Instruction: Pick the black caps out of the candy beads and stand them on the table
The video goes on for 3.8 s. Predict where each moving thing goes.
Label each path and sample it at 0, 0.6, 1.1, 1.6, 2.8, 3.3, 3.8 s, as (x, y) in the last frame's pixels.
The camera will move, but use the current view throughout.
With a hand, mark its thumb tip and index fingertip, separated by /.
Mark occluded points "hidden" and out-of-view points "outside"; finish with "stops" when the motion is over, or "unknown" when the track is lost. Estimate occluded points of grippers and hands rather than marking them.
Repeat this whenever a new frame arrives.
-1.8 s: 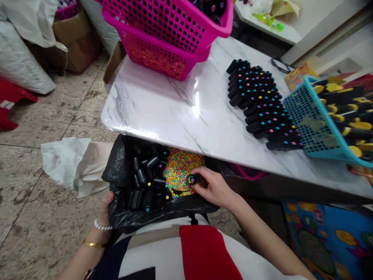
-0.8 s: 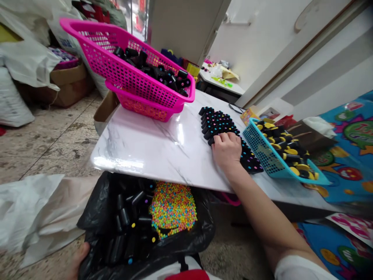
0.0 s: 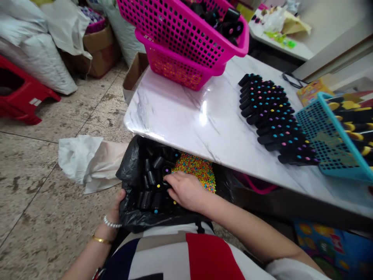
black cap: (167, 185) (191, 189) (190, 181) (195, 188) (243, 183) (265, 132) (265, 132)
left hand: (126, 191)/(138, 186) (127, 188)/(139, 184) (135, 184)/(138, 181) (129, 186)/(132, 184) unknown
right hand: (170, 189)/(166, 181) (197, 186)/(186, 180) (196, 182)/(187, 174) (195, 190)/(188, 182) (232, 183)/(234, 171) (253, 138)/(262, 133) (246, 145)/(245, 140)

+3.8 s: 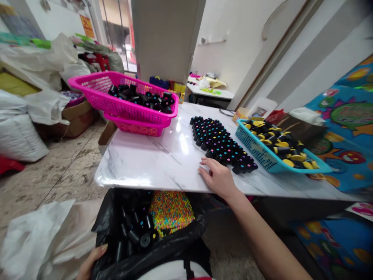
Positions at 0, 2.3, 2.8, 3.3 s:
black cap: hidden (171, 216) (188, 208) (183, 200)
black bag-lined basket of candy beads: (150, 229) (151, 235) (151, 241) (151, 238)
right hand: (202, 168)/(200, 164) (175, 220)/(169, 212) (187, 212)/(188, 199) (184, 206)/(182, 193)

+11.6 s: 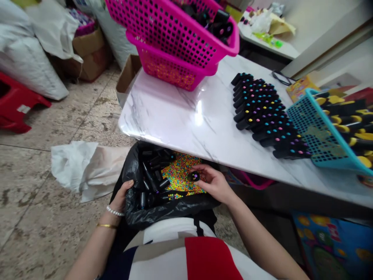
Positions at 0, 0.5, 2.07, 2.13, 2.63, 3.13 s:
black cap: (195, 177) (190, 181) (193, 184) (194, 184) (193, 188) (192, 182)
right hand: (196, 182)/(194, 169) (190, 182)/(183, 180) (194, 191)/(191, 178) (192, 192)/(190, 180) (196, 194)/(191, 184) (190, 192)/(188, 178)

